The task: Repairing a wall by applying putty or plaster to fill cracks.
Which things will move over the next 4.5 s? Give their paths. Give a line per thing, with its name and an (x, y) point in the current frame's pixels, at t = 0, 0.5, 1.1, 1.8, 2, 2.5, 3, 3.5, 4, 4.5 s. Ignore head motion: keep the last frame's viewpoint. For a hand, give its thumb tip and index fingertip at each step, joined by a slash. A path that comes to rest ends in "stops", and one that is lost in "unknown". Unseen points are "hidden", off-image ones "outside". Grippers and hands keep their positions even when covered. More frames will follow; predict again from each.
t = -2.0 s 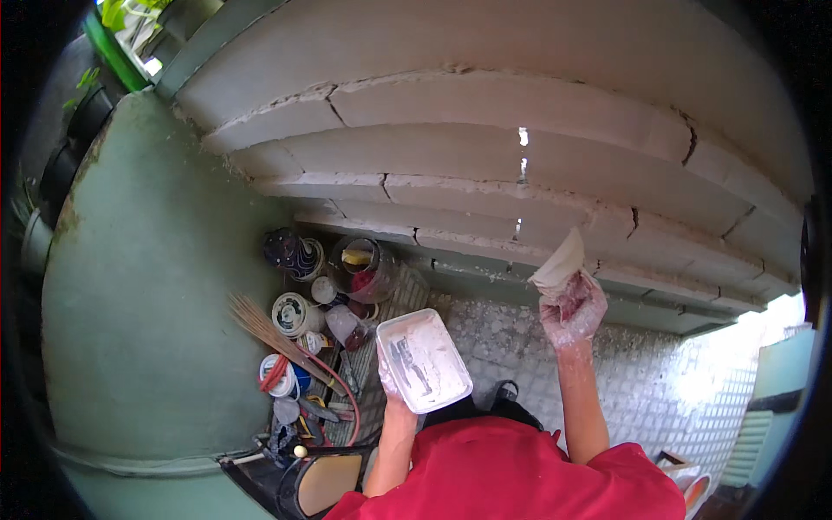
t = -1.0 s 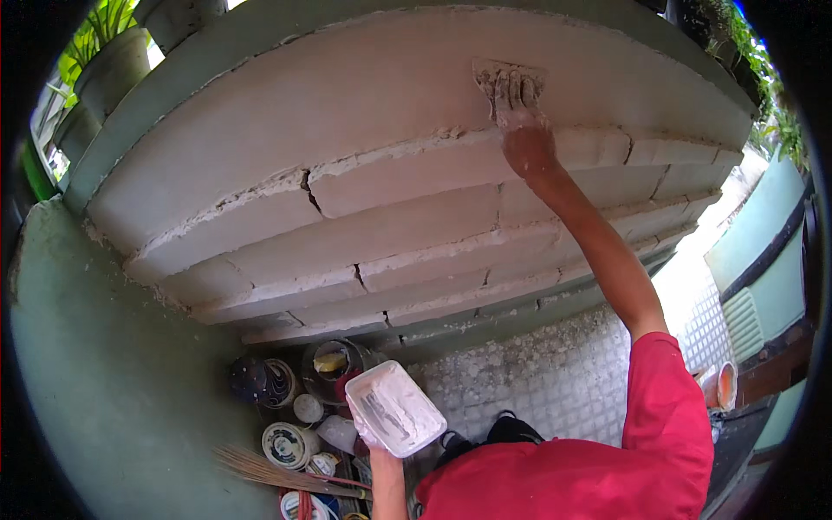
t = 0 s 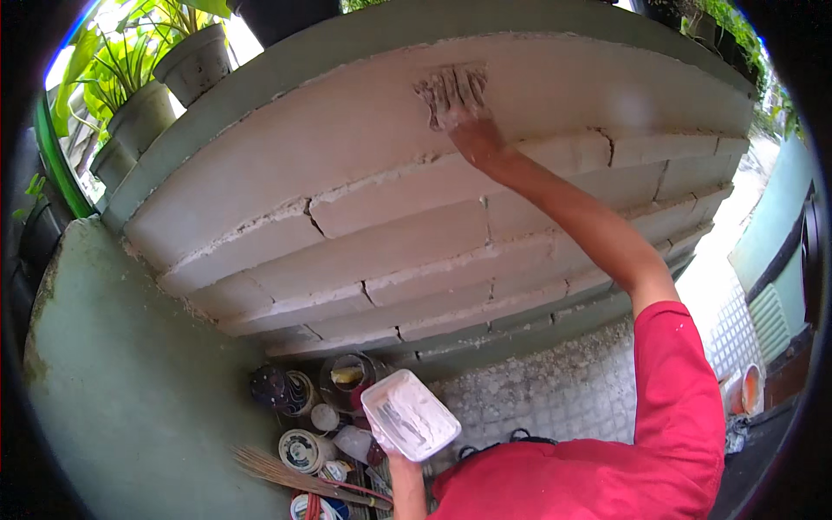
white rectangular plastic putty tub: (411, 415) (406, 410) (392, 421) (385, 427) (382, 419) (381, 423) (379, 427) (378, 430) (373, 437) (368, 444)
red putty scraper: (451, 87) (486, 131) (476, 115) (464, 70) (413, 84) (508, 167) (456, 78) (421, 103) (401, 98) (370, 112)
left hand: (371, 409)/(395, 387) (363, 406)/(390, 381) (352, 419)/(376, 397) (348, 423)/(369, 401) (342, 417)/(367, 395) unknown
right hand: (447, 109)/(437, 83) (486, 147)/(485, 140) (470, 120)/(477, 116) (462, 92)/(472, 81) (403, 112)/(414, 97) (538, 168)/(525, 164) (468, 111)/(463, 86) (425, 136)/(412, 113) (408, 125)/(398, 103) (374, 136)/(357, 114)

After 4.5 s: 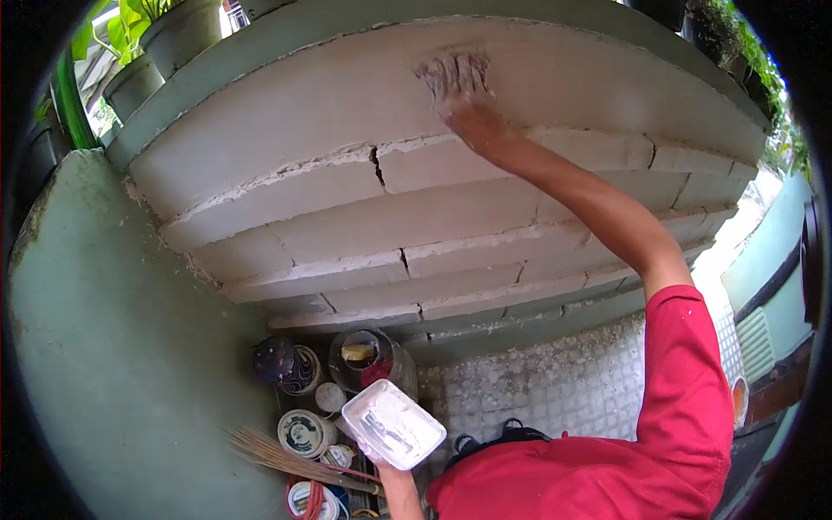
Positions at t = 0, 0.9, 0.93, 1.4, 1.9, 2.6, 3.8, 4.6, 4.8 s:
white rectangular plastic putty tub: (394, 424) (386, 418) (386, 418) (390, 424) (395, 430) (416, 433) (424, 390) (423, 382) (428, 387)
red putty scraper: (452, 71) (540, 46) (531, 45) (413, 63) (494, 84) (585, 115) (537, 102) (514, 86) (512, 87)
right hand: (451, 96)/(440, 70) (531, 59)/(543, 54) (523, 59)/(534, 53) (407, 86)/(409, 72) (491, 111)/(488, 104) (596, 108)/(591, 112) (536, 110)/(543, 112) (500, 101)/(513, 106) (496, 100)/(505, 104)

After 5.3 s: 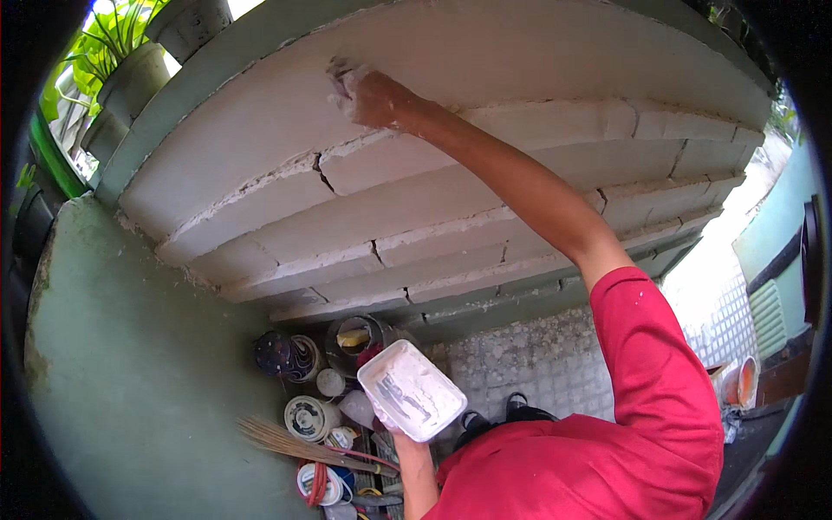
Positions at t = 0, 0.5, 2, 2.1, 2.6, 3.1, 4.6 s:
white rectangular plastic putty tub: (412, 390) (418, 382) (374, 397) (374, 399) (384, 398) (394, 396) hidden
red putty scraper: (342, 78) (516, 69) (434, 66) (484, 67) (411, 126) (445, 116) (373, 110)
left hand: (370, 391)/(394, 363) (380, 376)/(406, 352) (334, 402)/(355, 375) (334, 403)/(356, 376) unknown
right hand: (339, 102)/(345, 100) (519, 76)/(522, 72) (441, 87)/(439, 74) (478, 90)/(479, 75) (427, 129)/(416, 115) (464, 129)/(461, 122) (377, 107)/(382, 107)

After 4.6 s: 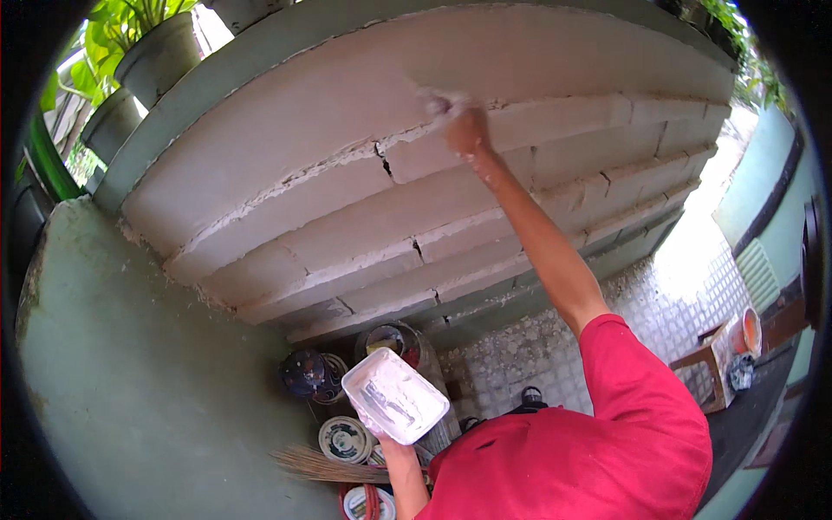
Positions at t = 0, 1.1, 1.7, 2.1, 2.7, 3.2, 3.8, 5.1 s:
white rectangular plastic putty tub: hidden hidden (422, 351) (445, 361) (462, 354) (480, 351) (486, 350) (487, 349)
red putty scraper: (433, 101) (400, 69) (465, 291) (478, 344) (483, 331) (498, 331) (507, 330) (494, 332)
right hand: (439, 99)/(439, 99) (399, 87)/(395, 76) (469, 275)/(460, 268) (481, 329)/(482, 327) (489, 323)/(489, 314) (501, 319)/(499, 310) (511, 328)/(514, 330) (504, 333)/(500, 332)

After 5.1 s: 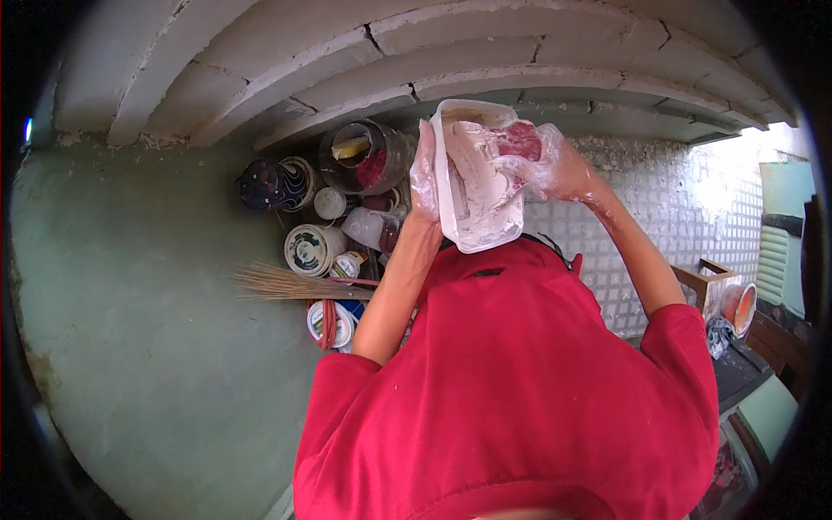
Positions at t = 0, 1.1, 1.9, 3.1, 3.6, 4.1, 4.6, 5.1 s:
white rectangular plastic putty tub: (477, 175) (479, 171) (425, 124) (367, 162) (371, 168) (355, 176) (345, 189) (350, 184)
red putty scraper: (491, 156) (503, 161) outside hidden hidden hidden hidden hidden
left hand: (420, 123)/(475, 116) (414, 131)/(471, 111) (361, 113)/(413, 83) (315, 154)/(355, 126) (318, 157)/(361, 130) (304, 169)/(345, 138) (297, 182)/(330, 151) (300, 176)/(342, 145)
right hand: (504, 162)/(500, 158) (521, 161)/(507, 143) outside unknown

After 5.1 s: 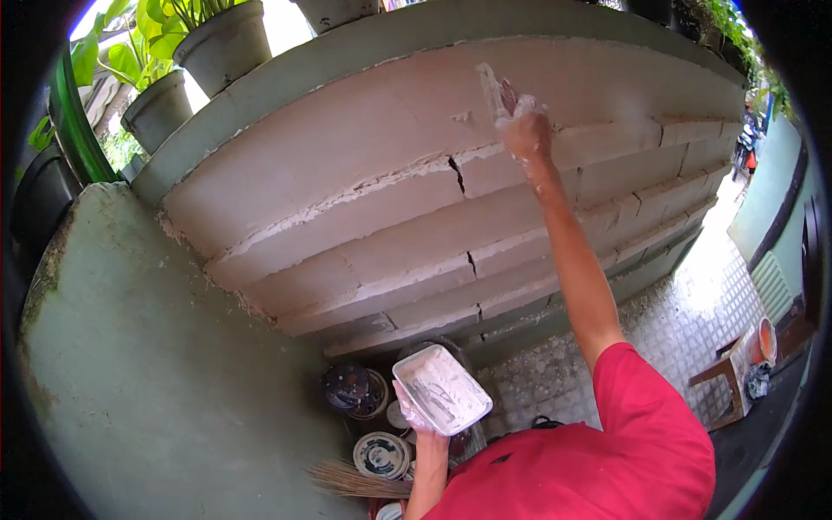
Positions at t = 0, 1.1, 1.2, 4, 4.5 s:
red putty scraper: (499, 95) (412, 74) (400, 77) (437, 86) (372, 100)
right hand: (492, 117)/(505, 113) (439, 102)/(422, 75) (431, 102)/(410, 73) (440, 114)/(442, 90) (388, 131)/(378, 108)

